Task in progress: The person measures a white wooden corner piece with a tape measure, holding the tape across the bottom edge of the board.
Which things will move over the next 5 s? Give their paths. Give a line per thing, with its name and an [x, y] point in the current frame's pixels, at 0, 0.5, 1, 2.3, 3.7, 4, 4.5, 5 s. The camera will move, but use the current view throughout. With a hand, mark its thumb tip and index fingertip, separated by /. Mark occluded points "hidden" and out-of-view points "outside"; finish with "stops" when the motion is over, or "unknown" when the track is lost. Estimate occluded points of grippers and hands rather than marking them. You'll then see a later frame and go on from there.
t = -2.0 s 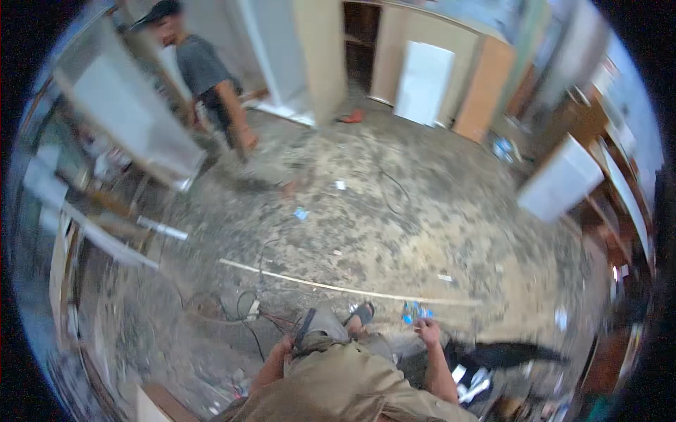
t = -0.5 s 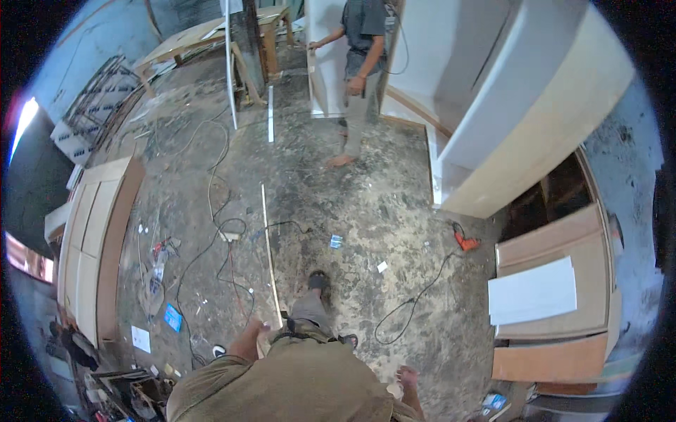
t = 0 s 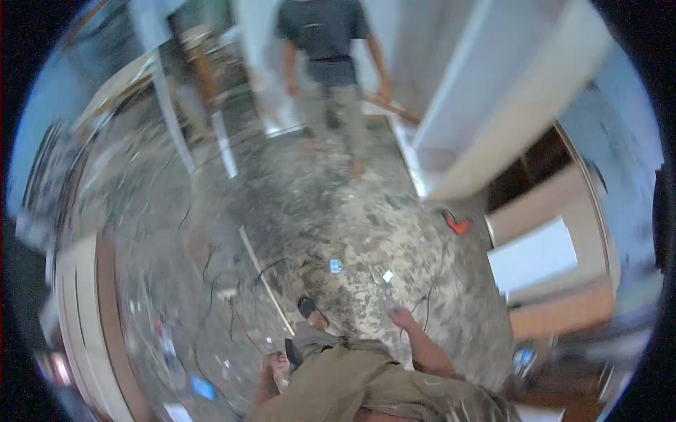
left hand: [281, 352]/[283, 351] [270, 306]/[269, 309] [285, 301]/[281, 304] [253, 208]/[254, 214] [226, 176]/[227, 180] [212, 158]/[214, 163] [206, 143]/[207, 148] [203, 155]/[205, 159]
right hand: [385, 316]/[389, 314] [372, 304]/[375, 305] [395, 319]/[394, 319] [335, 184]/[339, 189] [313, 156]/[316, 157] [294, 140]/[295, 144] [265, 118]/[267, 121] [265, 116]/[268, 121]

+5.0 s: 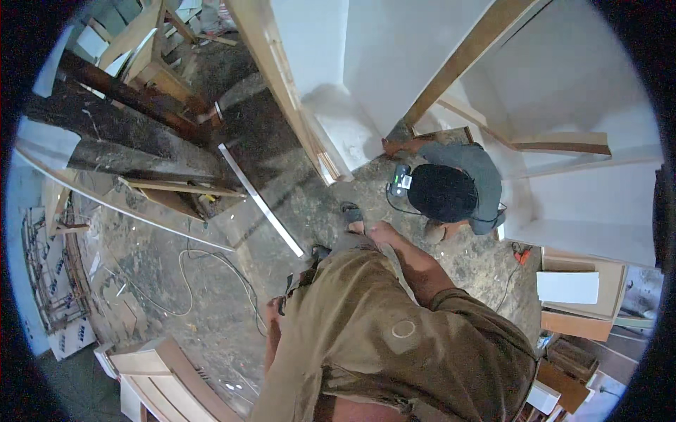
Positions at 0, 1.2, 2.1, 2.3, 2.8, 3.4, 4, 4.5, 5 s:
left hand: [281, 296]/[284, 296] [275, 279]/[279, 280] [283, 285]/[284, 285] [282, 283]/[284, 283] [283, 281]/[282, 278] [274, 283]/[277, 283] [279, 300]/[279, 300] [315, 328]/[315, 327] [311, 301]/[312, 302]
right hand: [365, 232]/[370, 236] [363, 224]/[366, 228] [369, 226]/[372, 226] [366, 227]/[368, 230] [364, 226]/[374, 228] [361, 225]/[363, 228] [330, 184]/[339, 168] [318, 174]/[328, 155] [334, 162]/[341, 150]

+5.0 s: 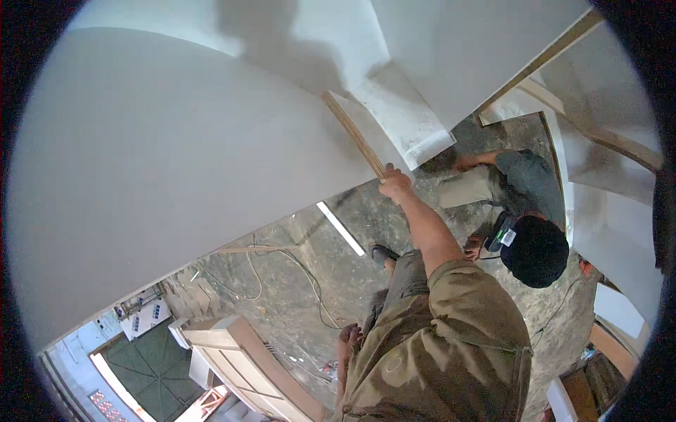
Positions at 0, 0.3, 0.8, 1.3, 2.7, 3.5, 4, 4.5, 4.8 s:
stack of white plywood boards: [365, 135] [368, 120] [378, 114] [372, 115] [428, 264] [424, 307] [425, 321] [420, 300] [383, 298]
left hand: [354, 329]/[356, 327] [358, 329]/[359, 327] [366, 336]/[366, 333] [361, 327]/[363, 325] [314, 305]/[317, 304] [355, 313]/[355, 314] [325, 336]/[326, 338] [315, 350]/[318, 348] [298, 339]/[302, 340]
right hand: [382, 185]/[391, 168] [390, 160]/[400, 151] [392, 140]/[404, 134] [392, 149]/[398, 142] [425, 324]/[432, 320] [414, 351]/[416, 350] [412, 359]/[421, 353] [413, 344]/[421, 337] [378, 341]/[389, 334]

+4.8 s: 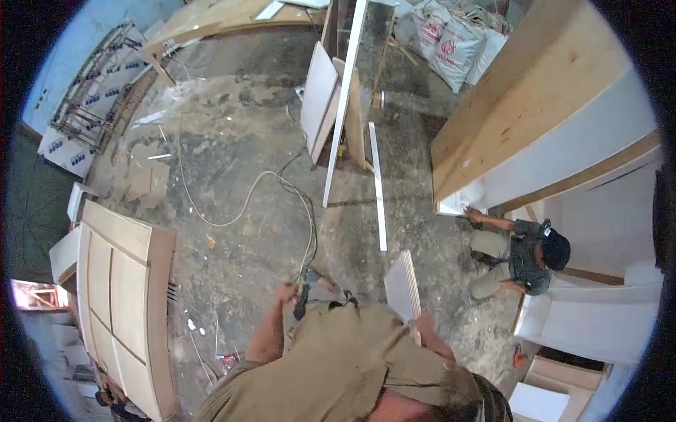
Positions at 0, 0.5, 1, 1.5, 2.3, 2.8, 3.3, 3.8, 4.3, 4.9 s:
stack of white plywood boards: [402, 290] [376, 229] [392, 188] [404, 197] [405, 212] [405, 208] [405, 198] [410, 172] [402, 115] [388, 128]
claw hammer with yellow and black handle: [341, 150] [341, 150] [341, 150] hidden hidden hidden [330, 184] [356, 187] [326, 207] [341, 200]
left hand: [297, 283]/[296, 289] [255, 289]/[258, 293] [299, 252]/[298, 254] [351, 147]/[349, 151] [336, 141]/[331, 143] [334, 143]/[328, 145] [327, 183]/[323, 179] [356, 183]/[351, 181] [327, 205]/[319, 205] [348, 196]/[340, 198]
right hand: [407, 319]/[416, 318] [390, 261]/[396, 257] [398, 212]/[406, 213] [408, 218]/[413, 217] [410, 227]/[418, 228] [408, 223]/[415, 224] [409, 218]/[416, 216] [411, 192]/[419, 191] [403, 132]/[409, 133] [375, 128]/[382, 124]

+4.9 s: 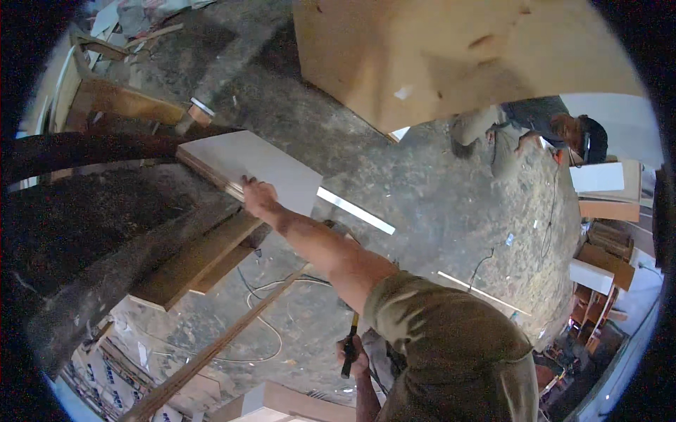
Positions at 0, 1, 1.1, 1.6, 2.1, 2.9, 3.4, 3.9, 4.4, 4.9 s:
stack of white plywood boards: [259, 171] [275, 185] stops
claw hammer with yellow and black handle: [352, 338] [379, 396] [381, 398] [408, 379] [479, 337] [487, 350] [515, 295] [530, 291] [510, 344] [473, 391]
left hand: [356, 336]/[351, 340] [374, 371]/[369, 375] [375, 373]/[369, 376] [396, 365]/[388, 364] [457, 332]/[451, 328] [468, 344]/[460, 343] [493, 304]/[485, 303] [510, 285]/[501, 283] [503, 330]/[495, 332] [479, 374]/[472, 377]
right hand: [251, 200]/[248, 180] [450, 299]/[453, 299] [451, 304]/[453, 303] [460, 271]/[458, 265] [475, 237]/[473, 230] [432, 113]/[432, 95] [429, 152]/[419, 139] [471, 248]/[469, 242] [481, 325]/[472, 319] [445, 363]/[439, 360]

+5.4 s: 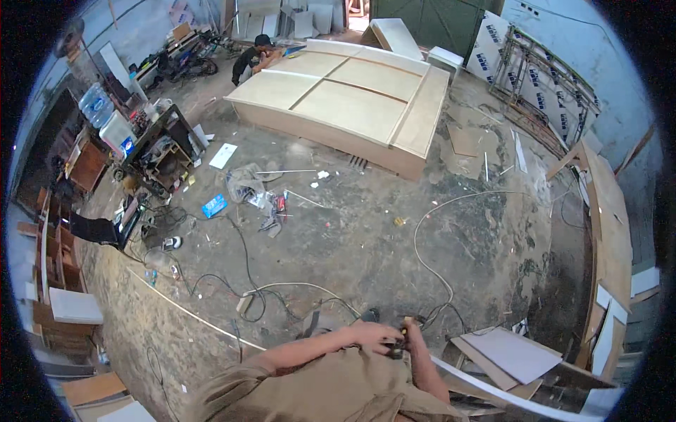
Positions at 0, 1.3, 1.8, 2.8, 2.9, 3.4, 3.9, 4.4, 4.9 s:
claw hammer with yellow and black handle: [402, 335] [470, 207] [430, 149] [294, 105] [291, 103] [265, 95] [247, 110] [240, 91] [223, 95]
left hand: [387, 353]/[399, 338] [358, 218]/[356, 225] [355, 221]/[361, 224] [224, 10]/[221, 9] [222, 11]/[219, 10] [208, 57]/[210, 57] [201, 71]/[202, 72] [210, 64]/[214, 65] [229, 54]/[233, 55]
right hand: [404, 321]/[401, 325] [471, 204]/[473, 208] [424, 151]/[427, 153] [296, 105]/[299, 107] [293, 103]/[296, 105] [261, 97]/[264, 100] [244, 110]/[247, 113] [230, 93]/[232, 99] [217, 94]/[216, 99]

